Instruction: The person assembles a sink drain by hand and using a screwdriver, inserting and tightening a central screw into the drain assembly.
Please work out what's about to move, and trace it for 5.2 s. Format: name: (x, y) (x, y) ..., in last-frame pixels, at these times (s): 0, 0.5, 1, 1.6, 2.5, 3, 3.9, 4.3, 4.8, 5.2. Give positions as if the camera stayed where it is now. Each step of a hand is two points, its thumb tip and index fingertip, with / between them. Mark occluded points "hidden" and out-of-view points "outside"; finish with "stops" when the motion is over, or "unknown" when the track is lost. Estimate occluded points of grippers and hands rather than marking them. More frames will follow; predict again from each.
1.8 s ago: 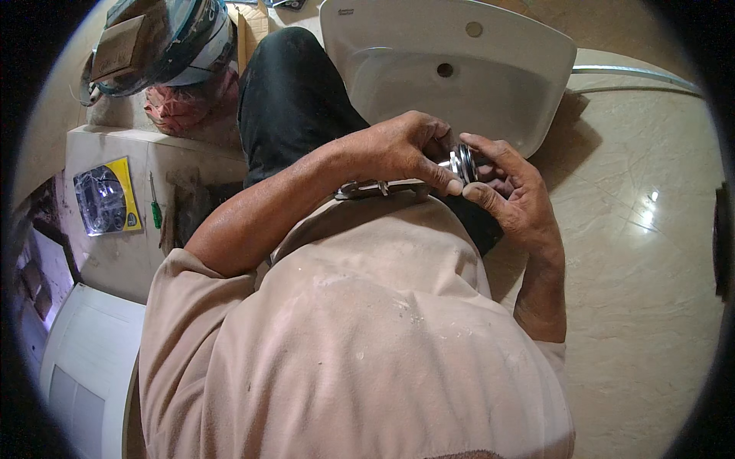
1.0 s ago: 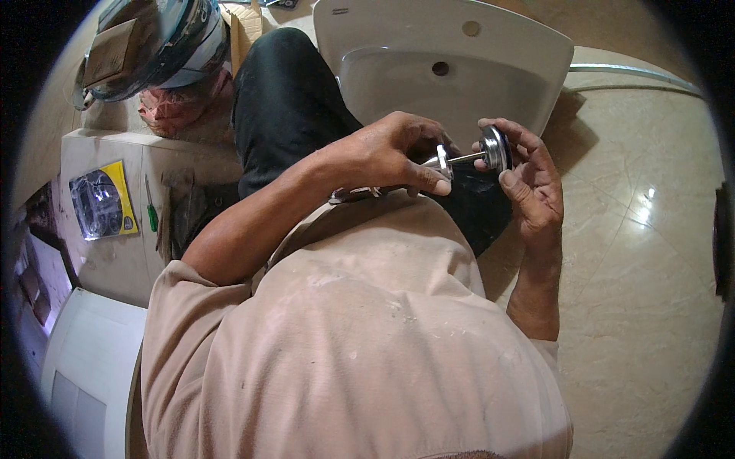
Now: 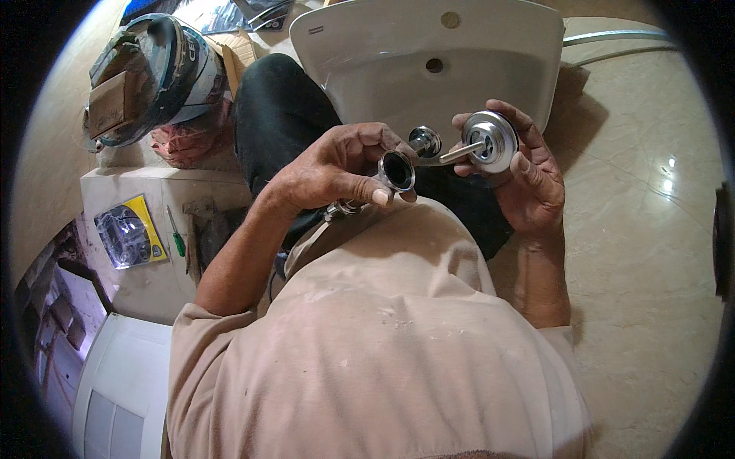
chrome drain trap pipe: (388, 176) (389, 174) (382, 165) (384, 155) (387, 157) (390, 158) (392, 161) (400, 159) (405, 182) (360, 207)
round chrome drain strainer with screw: (488, 142) (488, 141) (485, 143) (499, 140) (488, 145) (490, 146) (490, 148) (520, 135) (471, 163) (436, 158)
left hand: (383, 202)/(408, 158) (385, 203)/(409, 156) (378, 187)/(401, 153) (384, 168)/(403, 146) (388, 170)/(403, 150) (392, 171)/(405, 151) (393, 174)/(410, 149) (421, 176)/(429, 151) (424, 223)/(434, 160) (435, 189)/(423, 151)
right hand: (524, 149)/(492, 100) (516, 161)/(493, 102) (501, 170)/(492, 108) (531, 160)/(506, 102) (495, 177)/(499, 109) (495, 180)/(503, 110) (492, 180)/(509, 107) (539, 149)/(526, 105) (469, 204)/(484, 123) (445, 184)/(442, 125)

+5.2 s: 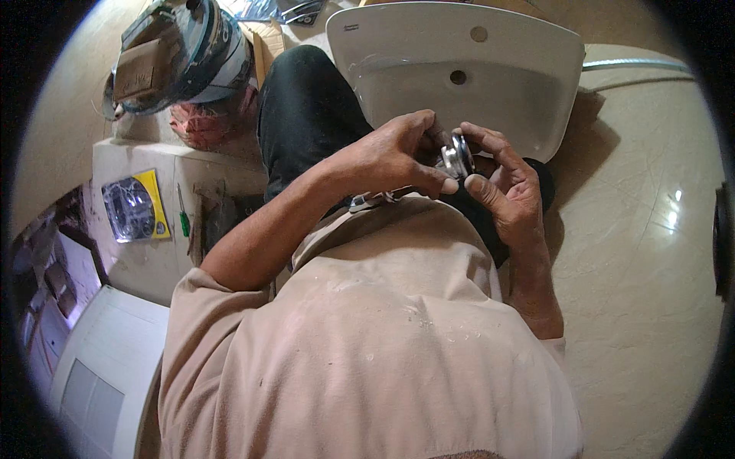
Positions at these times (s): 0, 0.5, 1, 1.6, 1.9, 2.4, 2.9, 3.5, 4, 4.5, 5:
chrome drain trap pipe: (379, 199) (392, 199) (391, 200) (448, 152) (418, 177) (445, 151) (455, 162) (435, 155) (423, 173) (458, 168) (393, 206)
round chrome drain strainer with screw: (458, 157) (473, 169) (470, 168) (465, 146) (473, 151) (463, 150) (469, 155) (449, 148) (432, 137) (450, 118) (433, 177)
left hand: (453, 188)/(445, 152) (467, 192)/(451, 166) (469, 195)/(450, 169) (461, 192)/(457, 166) (467, 180)/(454, 148) (469, 182)/(453, 144) (474, 191)/(458, 148) (461, 187)/(448, 139) (433, 158)/(435, 126) (476, 163)/(449, 138) (424, 193)/(429, 169)
right hand: (465, 183)/(467, 128) (482, 186)/(475, 142) (480, 180)/(473, 144) (483, 174)/(475, 138) (476, 141)/(487, 164) (471, 139)/(477, 154) (474, 139)/(479, 161) (464, 161)/(452, 127) (518, 169)/(519, 130) (540, 229)/(542, 224) (428, 224)/(428, 155)

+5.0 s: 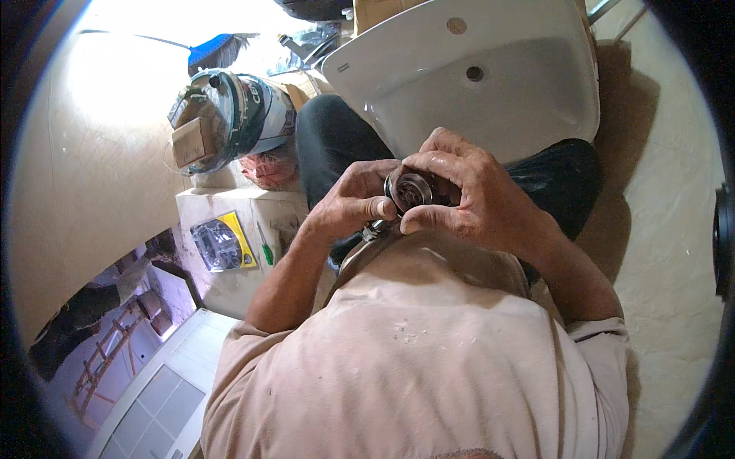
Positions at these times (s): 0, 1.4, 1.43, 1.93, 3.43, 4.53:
chrome drain trap pipe: (377, 225) (392, 200) (392, 200) (433, 172) (428, 163) (411, 154)
round chrome drain strainer with screw: (411, 190) (423, 166) (421, 166) (446, 160) (441, 154) (413, 139)
left hand: (389, 210)/(420, 182) (409, 160)/(436, 174) (410, 163)/(436, 173) (440, 196)/(435, 171) (445, 184)/(437, 165) (432, 169)/(418, 143)
right hand: (410, 236)/(407, 170) (431, 196)/(408, 140) (430, 195)/(404, 140) (440, 178)/(436, 132) (432, 172)/(436, 134) (408, 140)/(413, 125)

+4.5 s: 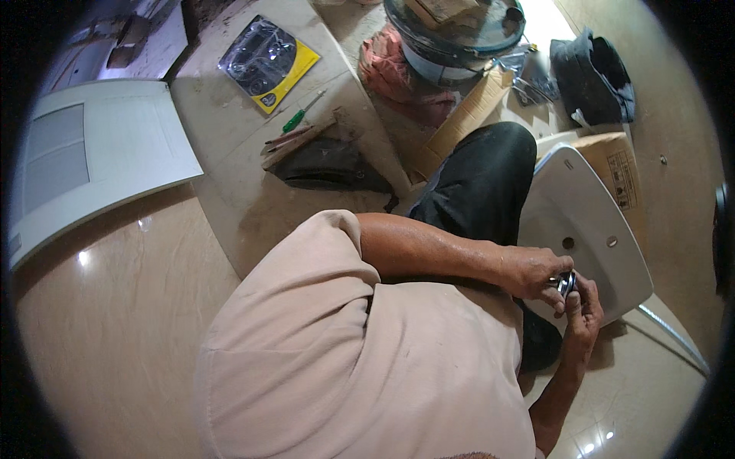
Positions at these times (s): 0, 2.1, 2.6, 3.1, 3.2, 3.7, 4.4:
chrome drain trap pipe: (554, 282) (259, 107) (430, 114) (521, 197) (521, 204) (506, 212) (543, 244)
round chrome drain strainer with screw: (567, 283) (247, 98) (428, 156) (504, 245) (503, 252) (496, 269) (523, 295)
green-handled screwdriver: (299, 115) (286, 86) (488, 123) (575, 298) (574, 318) (548, 330) (623, 344)
left hand: (559, 310)/(558, 280) (282, 104)/(279, 105) (434, 172)/(433, 146) (504, 301)/(516, 230) (497, 310)/(515, 228) (484, 308)/(522, 243) (515, 331)/(546, 269)

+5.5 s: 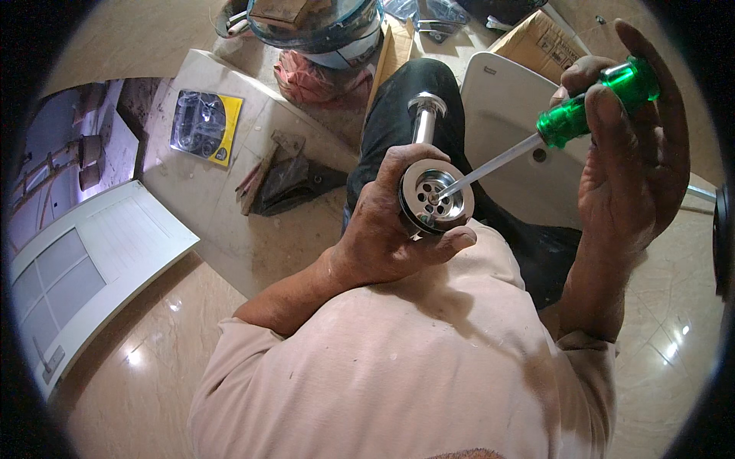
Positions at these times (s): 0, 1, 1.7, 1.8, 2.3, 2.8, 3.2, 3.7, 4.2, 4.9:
chrome drain trap pipe: (423, 135) (429, 118) (472, 151) (478, 158) (474, 161) (480, 182) (479, 179) (483, 165) (485, 162) (484, 158)
round chrome drain strainer with screw: (436, 195) (444, 217) (459, 226) (458, 234) (456, 238) (442, 259) (449, 241) (447, 212) (457, 209) (454, 183)
green-handled screwdriver: (556, 129) (504, 159) (567, 160) (554, 138) (507, 127) (511, 137) (500, 154) (596, 179) (585, 188) (568, 133)
left hand: (470, 246)/(440, 157) (453, 191)/(460, 134) (470, 170)/(478, 207) (478, 181)/(486, 214) (483, 191)/(490, 222) (479, 221)/(474, 249) (484, 202)/(484, 230) (444, 134)/(478, 190) (459, 142)/(485, 187) (449, 115)/(477, 160)
right hand: (598, 107)/(614, 31) (545, 136)/(537, 135) (599, 161)/(595, 131) (591, 121)/(577, 92) (522, 77)/(498, 63) (515, 92)/(506, 85) (498, 111)/(492, 104) (624, 160)/(626, 135) (620, 154)/(637, 115) unknown

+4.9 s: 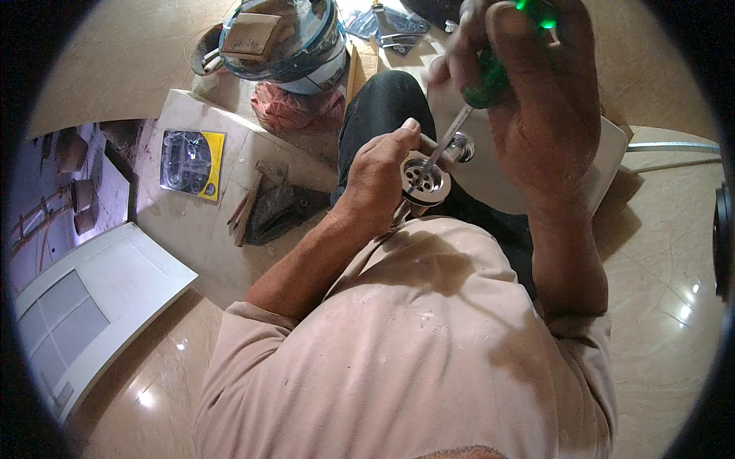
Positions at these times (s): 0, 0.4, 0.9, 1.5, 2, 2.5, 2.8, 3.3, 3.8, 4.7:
round chrome drain strainer with screw: (424, 180) (417, 180) (434, 198) (426, 189) (427, 186) (430, 186) (434, 188) (437, 184) stops
green-handled screwdriver: (482, 90) (465, 91) (477, 98) (503, 119) (506, 116) (520, 127) (520, 125) (528, 125) (535, 125) (539, 127)
left hand: (408, 117)/(443, 155) (408, 133)/(439, 151) (445, 237)/(446, 170) (448, 226)/(441, 165) (452, 223)/(444, 164) (456, 225)/(445, 162) (460, 228)/(449, 163) (463, 223)/(448, 160) (471, 226)/(456, 162) (472, 231)/(456, 164)
right hand: (586, 12)/outside outside outside (563, 73)/(550, 2) (560, 83)/outside (591, 98)/(580, 16) (586, 99)/(578, 13) (583, 100)/(580, 22) (586, 115)/(596, 25) (584, 108)/(590, 31)

